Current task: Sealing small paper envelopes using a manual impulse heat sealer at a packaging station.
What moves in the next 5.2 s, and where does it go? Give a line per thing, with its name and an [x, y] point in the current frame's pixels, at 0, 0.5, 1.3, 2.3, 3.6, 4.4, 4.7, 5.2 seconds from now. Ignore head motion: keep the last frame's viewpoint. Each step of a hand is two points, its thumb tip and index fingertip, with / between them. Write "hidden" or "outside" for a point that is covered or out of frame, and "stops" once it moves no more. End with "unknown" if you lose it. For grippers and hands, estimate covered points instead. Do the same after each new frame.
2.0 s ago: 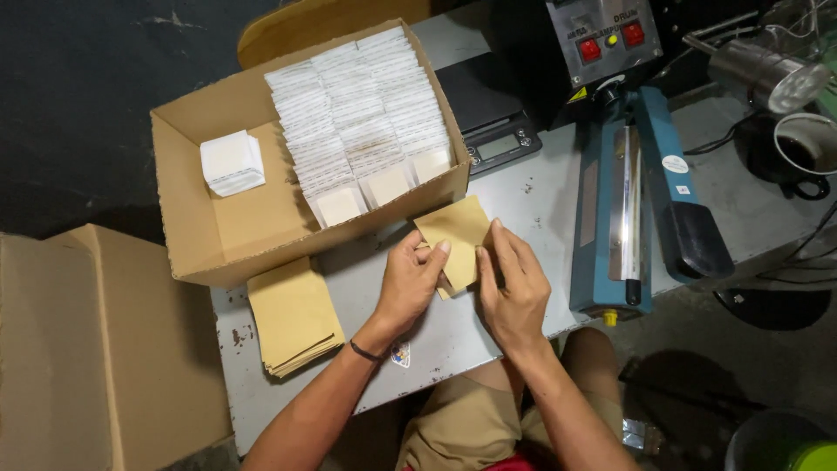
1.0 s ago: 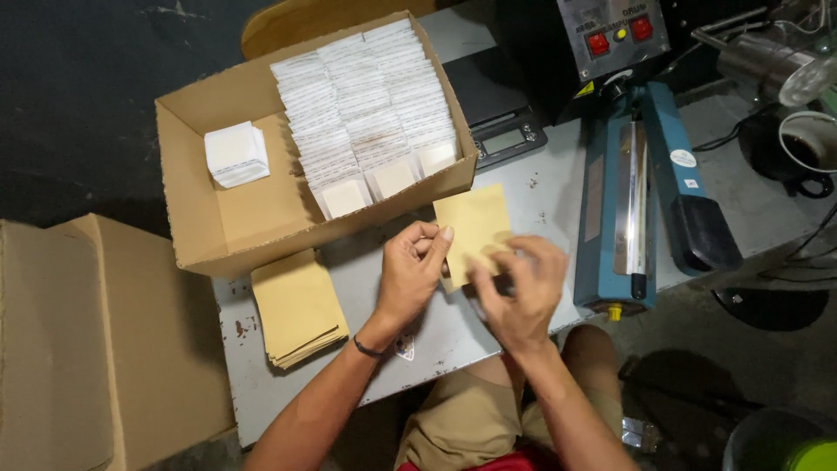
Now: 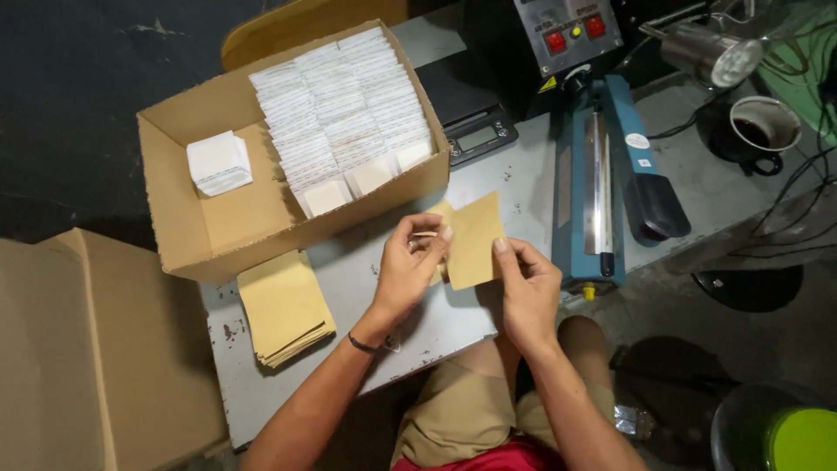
tan paper envelope: [473, 241] [473, 233] [547, 189] [573, 185] stops
blue heat sealer with black-handled lever: [637, 160] [637, 160] [637, 160] [637, 160] [637, 160] [625, 174] [623, 176] [619, 178]
left hand: [447, 232]/[437, 220] [436, 217]/[443, 225] [524, 181]/[522, 193] [549, 174]/[547, 186] [549, 174]/[548, 186] [547, 172]/[546, 183] [547, 170]/[545, 182] [560, 174]/[550, 170]
right hand: [499, 240]/[487, 244] [512, 257]/[503, 266] [599, 245]/[619, 277] [565, 261]/[631, 219] [616, 244]/[740, 191] [598, 271]/[641, 238] [600, 272]/[640, 242] [595, 271]/[634, 245]

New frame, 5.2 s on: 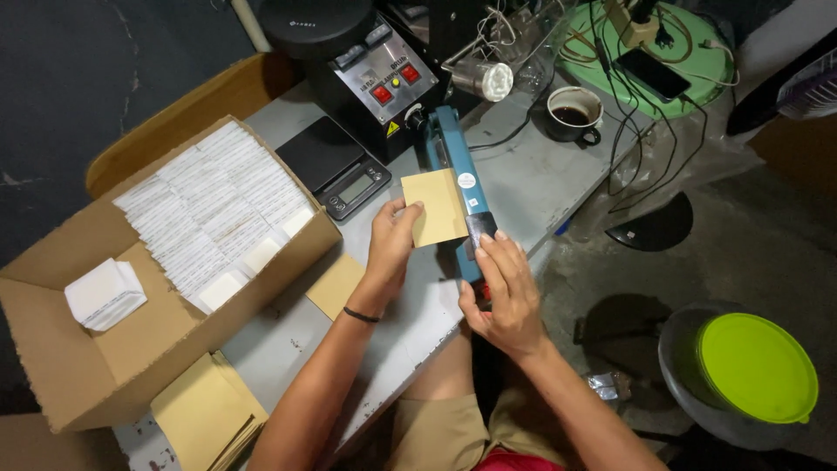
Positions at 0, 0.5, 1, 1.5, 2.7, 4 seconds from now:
tan paper envelope: [434, 207] [433, 207] [434, 207] [433, 208] [434, 207] [378, 232]
blue heat sealer with black-handled lever: [468, 191] [469, 192] [469, 192] [470, 193] [470, 192] [488, 175]
left hand: [418, 204]/[415, 201] [424, 209]/[409, 198] [423, 211]/[408, 197] [425, 211]/[409, 197] [428, 212]/[412, 199] [365, 243]/[366, 246]
right hand: [461, 280]/[476, 249] [458, 278]/[475, 250] [457, 276]/[475, 252] [455, 276]/[475, 252] [455, 276]/[475, 252] [393, 277]/[399, 252]

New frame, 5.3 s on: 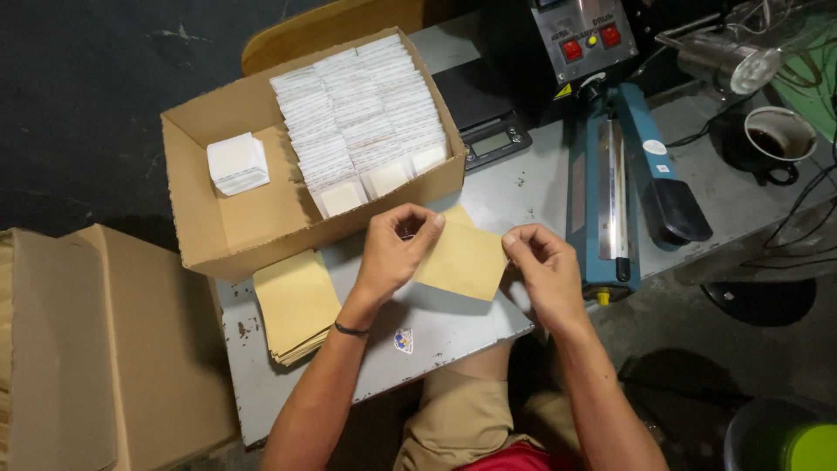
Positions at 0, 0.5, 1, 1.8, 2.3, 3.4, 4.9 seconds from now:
tan paper envelope: [463, 259] [456, 250] [441, 239] [299, 304] stops
left hand: [441, 216]/[440, 217] [427, 212]/[428, 221] [363, 221]/[370, 227] [243, 324]/[250, 345] [256, 313]/[256, 340] [247, 321]/[250, 325] [438, 244]/[427, 222]
right hand: [507, 238]/[503, 242] [475, 284]/[507, 275] [478, 262]/[478, 263] [297, 318]/[314, 325] [302, 310]/[320, 316] [328, 300]/[328, 292] [453, 260]/[483, 220]

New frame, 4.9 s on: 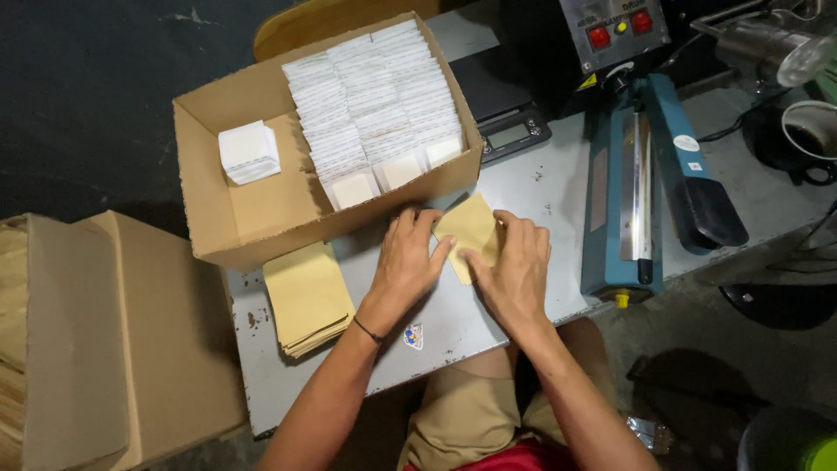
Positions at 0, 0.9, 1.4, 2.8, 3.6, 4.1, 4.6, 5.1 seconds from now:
tan paper envelope: [468, 235] [470, 223] [474, 234] [485, 228] [574, 188] [606, 182] [611, 184] [614, 185]
left hand: [450, 240]/[439, 217] [439, 221]/[448, 223] [461, 232]/[446, 202] [463, 227]/[461, 238] [549, 174]/[544, 185] [582, 163]/[578, 177] [590, 165]/[586, 179] [592, 164]/[588, 179]
right hand: [465, 256]/[497, 216] [459, 252]/[464, 242] [510, 234]/[498, 237] [532, 243]/[522, 257] [632, 253]/[658, 273] [601, 258]/[675, 227] [600, 260]/[683, 222] [599, 257]/[682, 216]

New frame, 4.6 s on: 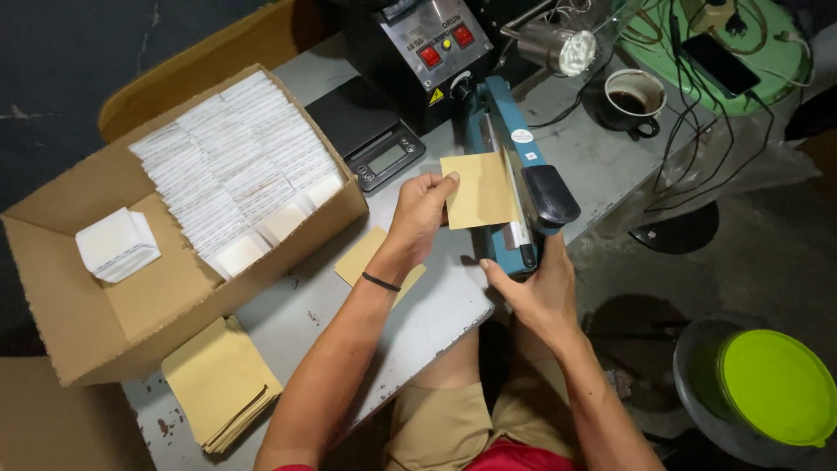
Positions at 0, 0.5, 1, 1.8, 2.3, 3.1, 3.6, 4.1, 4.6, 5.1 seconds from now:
blue heat sealer with black-handled lever: [526, 152] [526, 152] [526, 152] [519, 173] stops
left hand: [455, 177]/[458, 190] [456, 175]/[459, 189] [457, 175]/[456, 192] [455, 178]/[456, 190] [457, 179]/[459, 188] [429, 159]/[430, 165] [438, 166]/[434, 166] [462, 185]/[461, 187] stops
right hand: [482, 266]/[540, 211] [478, 265]/[536, 207] [519, 258]/[604, 189] [504, 275]/[530, 236] [504, 274]/[531, 243] [501, 269]/[529, 244] stops

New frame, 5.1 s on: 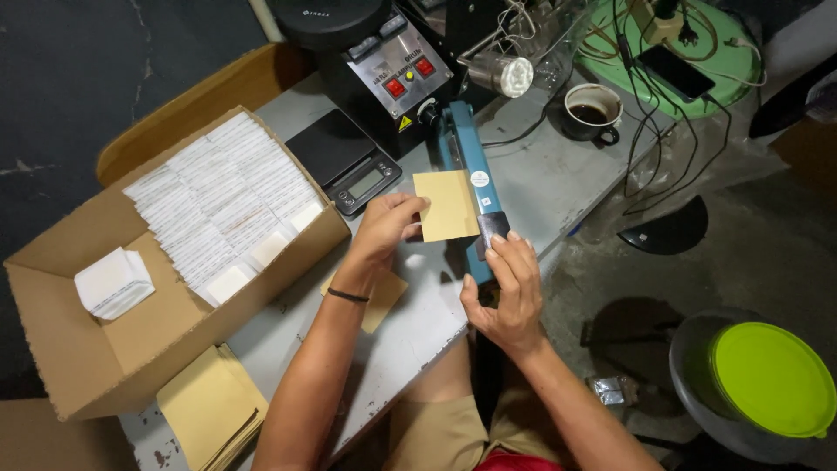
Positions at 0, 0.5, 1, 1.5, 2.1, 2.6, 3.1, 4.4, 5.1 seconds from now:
tan paper envelope: [446, 205] [447, 206] [446, 205] [441, 208] [373, 266] [338, 325] [325, 319] [327, 301] [151, 449]
blue heat sealer with black-handled lever: [481, 190] [482, 190] [481, 190] [487, 168] [499, 169] stops
left hand: [431, 204]/[432, 208] [431, 205]/[433, 209] [427, 204]/[428, 208] [421, 208]/[421, 213] [359, 271]/[356, 271] [340, 282]/[338, 275] [317, 282]/[319, 281] [260, 272]/[282, 276] [135, 464]/[151, 467]
right hand: [465, 275]/[487, 252] [465, 275]/[487, 252] [466, 275]/[488, 252] [479, 264]/[516, 219] [399, 267]/[415, 231] [342, 286]/[340, 287] [365, 290]/[362, 293] [373, 295]/[376, 294] [212, 407]/[227, 413]

